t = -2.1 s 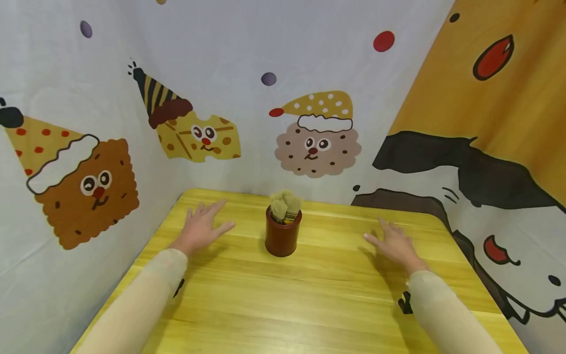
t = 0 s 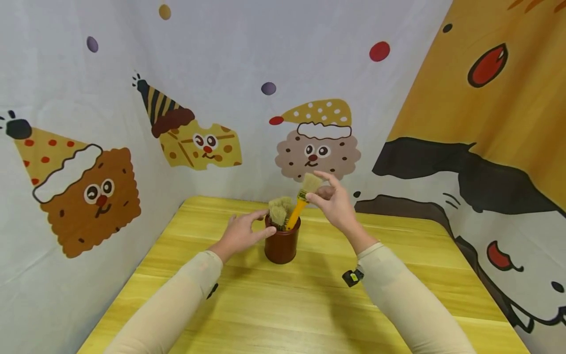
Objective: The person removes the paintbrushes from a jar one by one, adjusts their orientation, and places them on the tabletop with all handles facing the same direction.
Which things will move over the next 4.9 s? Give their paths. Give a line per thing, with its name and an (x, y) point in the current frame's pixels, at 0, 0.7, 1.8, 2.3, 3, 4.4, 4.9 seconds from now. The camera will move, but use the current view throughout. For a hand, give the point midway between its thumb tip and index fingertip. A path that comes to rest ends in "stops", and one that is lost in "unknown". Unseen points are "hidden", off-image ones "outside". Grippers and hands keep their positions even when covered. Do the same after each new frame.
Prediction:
yellow-handled paintbrush: (301, 203) (334, 211) (314, 254) stops
right hand: (311, 183) (348, 191) (319, 232) (318, 234) (318, 235) (320, 216) (304, 208)

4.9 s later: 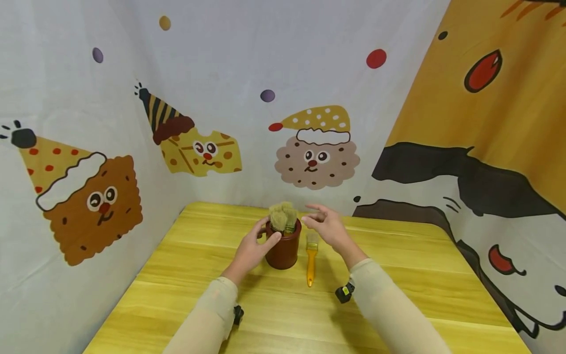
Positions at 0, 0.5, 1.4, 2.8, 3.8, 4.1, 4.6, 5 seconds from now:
right hand: (304, 212) (294, 214) (287, 218) (293, 203) (299, 186) (299, 185) (301, 177) (300, 186)

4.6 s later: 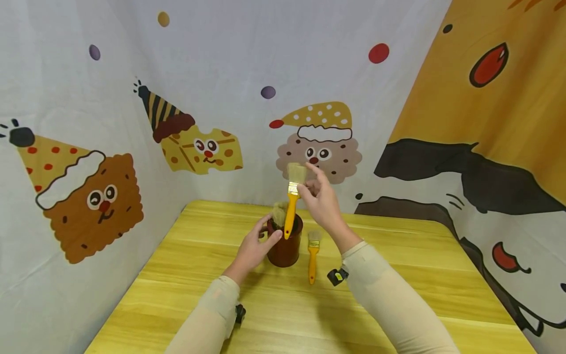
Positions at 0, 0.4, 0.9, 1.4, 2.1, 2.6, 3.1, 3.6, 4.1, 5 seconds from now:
yellow-handled paintbrush: (293, 200) (293, 214) (313, 205) (331, 220) (332, 241) (326, 254) stops
right hand: (302, 174) (301, 184) (327, 180) (345, 198) (341, 220) (334, 233) (332, 238) stops

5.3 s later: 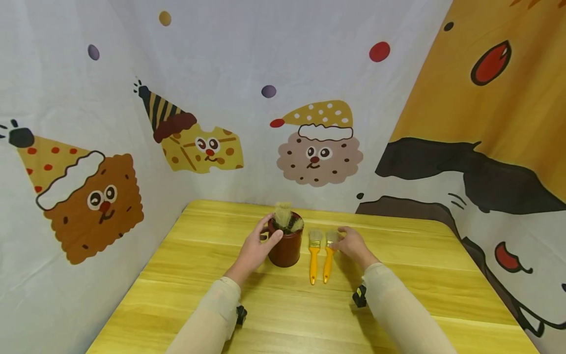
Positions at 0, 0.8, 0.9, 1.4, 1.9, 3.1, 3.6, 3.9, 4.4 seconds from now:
yellow-handled paintbrush: (330, 256) (330, 257) (330, 257) (328, 257) (323, 259) stops
yellow-handled paintbrush: (297, 225) (297, 225) (297, 225) (297, 225) (297, 225) (288, 225) (289, 212) (307, 199) (338, 234)
right hand: (335, 238) (328, 242) (328, 241) (326, 241) (325, 242) (286, 221) (285, 203) (320, 172) (344, 206)

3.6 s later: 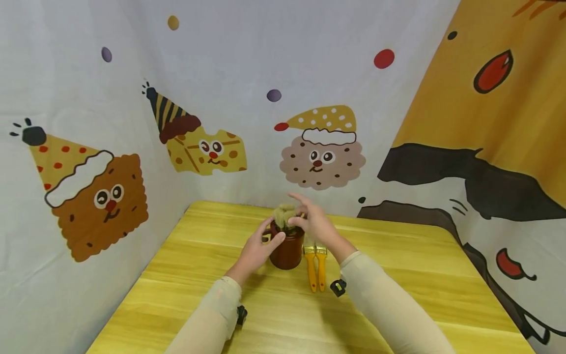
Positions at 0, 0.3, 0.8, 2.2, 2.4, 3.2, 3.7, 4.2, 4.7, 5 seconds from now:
yellow-handled paintbrush: (293, 214) (311, 202) (340, 237) (332, 262) stops
right hand: (288, 205) (324, 175) (346, 209) (338, 237) (341, 228) (297, 208) (285, 212) (288, 209) (286, 210) (284, 212)

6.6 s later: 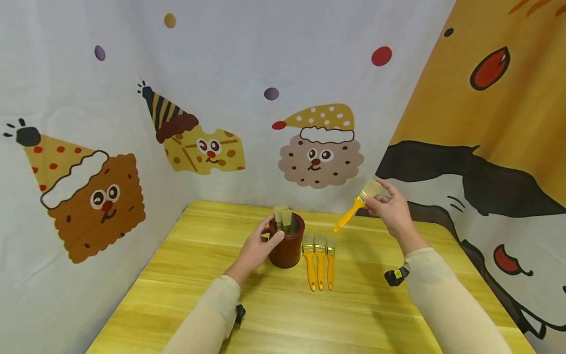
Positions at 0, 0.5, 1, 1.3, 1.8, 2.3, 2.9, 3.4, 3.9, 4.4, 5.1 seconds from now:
yellow-handled paintbrush: (357, 206) (356, 248) (346, 264) (343, 264) (341, 264) (340, 263) (344, 260) stops
right hand: (373, 188) (364, 228) (348, 243) (344, 244) (344, 246) (343, 244) (316, 212) (289, 212) (286, 215) (289, 212) (295, 196)

